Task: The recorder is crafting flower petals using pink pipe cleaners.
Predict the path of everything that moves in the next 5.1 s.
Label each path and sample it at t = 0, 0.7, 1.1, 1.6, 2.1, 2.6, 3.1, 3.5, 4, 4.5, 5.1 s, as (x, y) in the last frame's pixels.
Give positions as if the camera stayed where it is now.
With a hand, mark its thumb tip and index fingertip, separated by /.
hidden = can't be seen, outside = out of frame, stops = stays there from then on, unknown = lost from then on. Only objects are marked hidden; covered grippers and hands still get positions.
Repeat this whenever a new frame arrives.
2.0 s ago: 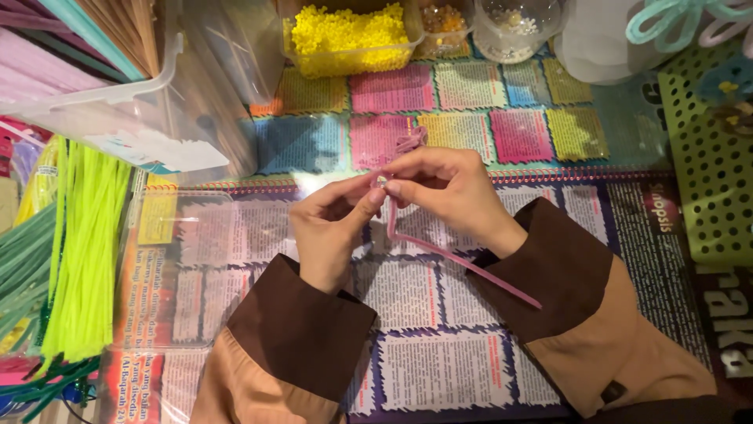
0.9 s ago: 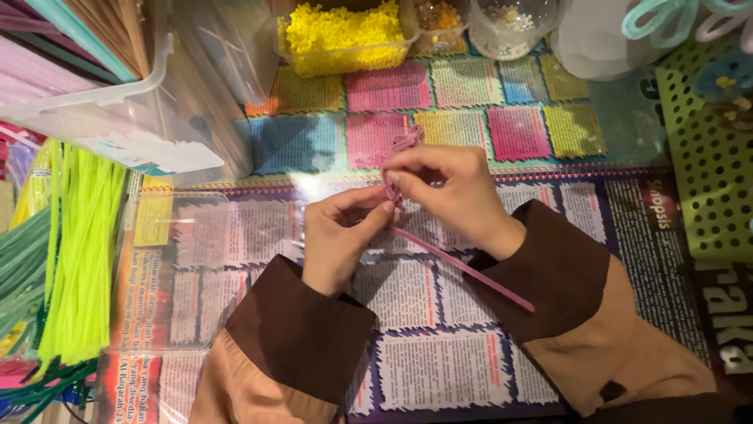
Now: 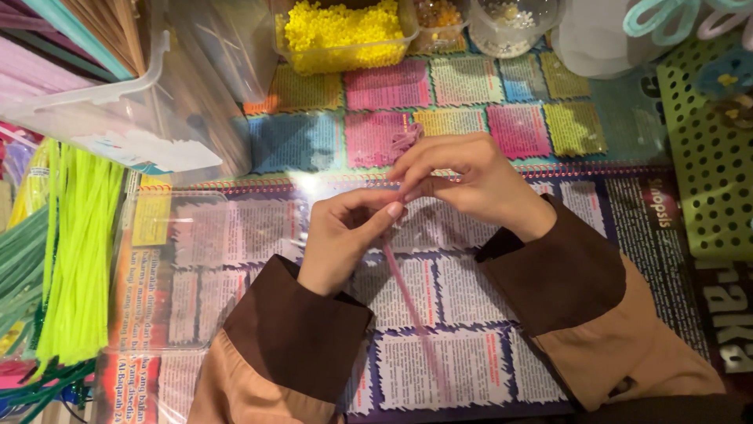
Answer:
pink pipe cleaner: (392, 259) (413, 267) (421, 262) (417, 266) (415, 262) (368, 273) (354, 276) (409, 276) (413, 272) (406, 272) (359, 253)
left hand: (393, 209)/(399, 200) (399, 204)/(396, 196) (398, 206)/(395, 196) (398, 203)/(394, 194) (399, 206)/(402, 201) (403, 224)/(410, 222) (404, 234)/(410, 229) (404, 215)/(400, 200) (402, 215)/(401, 203) (395, 205)/(393, 200) (394, 230)/(400, 231)
right hand: (415, 190)/(406, 187) (418, 170)/(400, 163) (406, 198)/(402, 186) (421, 178)/(405, 165) (442, 178)/(410, 167) (435, 205)/(417, 198) (422, 221)/(411, 209) (417, 182)/(409, 178) (423, 191)/(413, 180) (413, 175)/(409, 176) (423, 217)/(411, 211)

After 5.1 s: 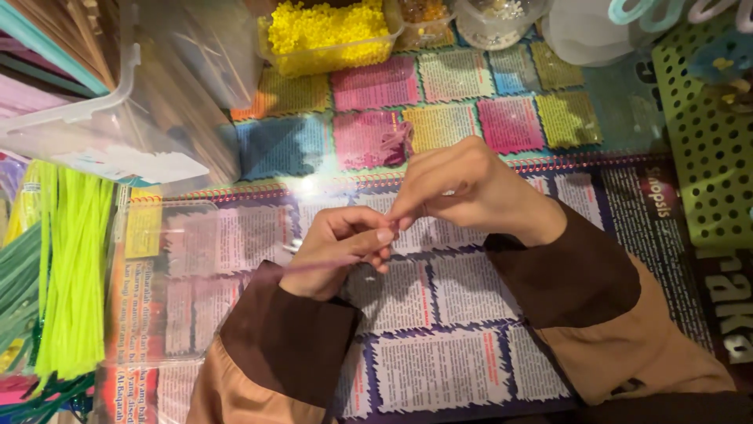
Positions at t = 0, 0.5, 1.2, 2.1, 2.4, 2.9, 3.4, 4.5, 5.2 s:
pink pipe cleaner: (348, 258) (392, 279) (386, 275) (339, 261) (379, 195) (381, 187) (396, 206) (383, 199) (387, 205)
left hand: (384, 233)/(391, 233) (393, 217)/(387, 206) (393, 218)/(386, 214) (350, 198)/(347, 184) (337, 193)/(337, 187) (373, 204)/(374, 209) (383, 210)/(380, 207) (388, 214)/(388, 206) (380, 215)/(388, 216)
right hand: (409, 221)/(396, 215) (396, 188)/(393, 191) (393, 191)/(393, 190) (353, 234)/(355, 198) (373, 190)/(368, 178) (395, 168)/(393, 158) (399, 174)/(391, 168) (404, 192)/(397, 183) (411, 210)/(396, 199)

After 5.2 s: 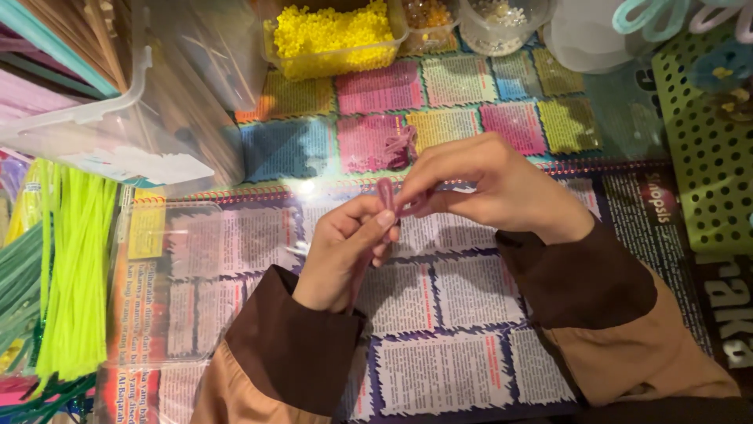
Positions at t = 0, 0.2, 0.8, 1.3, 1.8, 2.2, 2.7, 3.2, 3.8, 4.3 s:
pink pipe cleaner: (392, 206) (398, 210) (376, 198) (379, 203) (342, 186) (380, 196) (386, 198) (377, 195) (391, 212) (379, 198)
left hand: (384, 215)/(392, 217) (390, 221)/(396, 224) (384, 209)/(378, 192) (381, 210)/(383, 211) (343, 194)/(342, 189) (382, 212)/(376, 200) (382, 216)/(377, 203) (379, 204)/(379, 198) (392, 225)/(393, 218) (384, 216)/(383, 203)
right hand: (417, 211)/(402, 199) (419, 211)/(409, 198) (392, 181)/(389, 181) (396, 178)/(390, 176) (382, 231)/(374, 193) (422, 176)/(398, 156) (406, 170)/(403, 165) (404, 170)/(394, 161) (415, 223)/(406, 211) (399, 186)/(394, 179)

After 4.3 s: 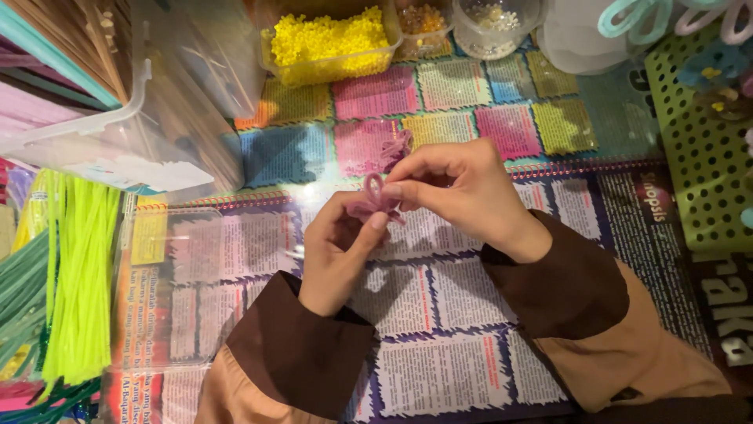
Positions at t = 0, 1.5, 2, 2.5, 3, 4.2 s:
pink pipe cleaner: (375, 201) (364, 206) (377, 212) (376, 207) (374, 218) (369, 203)
left hand: (381, 219)/(379, 206) (361, 219)/(368, 207) (378, 226)/(380, 211) (382, 219)/(382, 206) (380, 226)/(376, 219) (379, 215)/(375, 201)
right hand: (394, 189)/(389, 182) (387, 215)/(385, 200) (390, 198)/(392, 192) (394, 189)/(391, 189) (386, 210)/(388, 213) (385, 189)/(378, 179)

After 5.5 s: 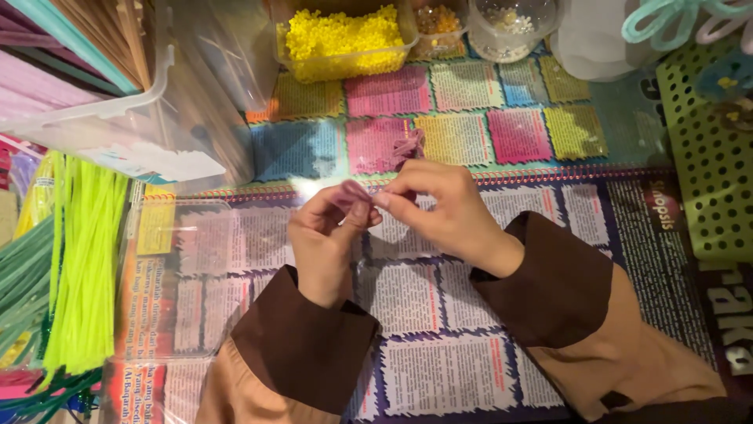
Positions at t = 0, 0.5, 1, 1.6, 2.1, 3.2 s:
pink pipe cleaner: (355, 196) (352, 191) (348, 188) (360, 199) (350, 195) (378, 209)
left hand: (363, 202)/(363, 202) (360, 199)/(357, 193) (351, 198)/(351, 188) (369, 204)/(370, 196) (353, 198)/(356, 190) (368, 198)/(374, 185)
right hand: (383, 202)/(389, 196) (379, 205)/(380, 191) (381, 210)/(383, 192) (394, 216)/(396, 212) (393, 208)/(383, 206) (395, 206)/(397, 201)

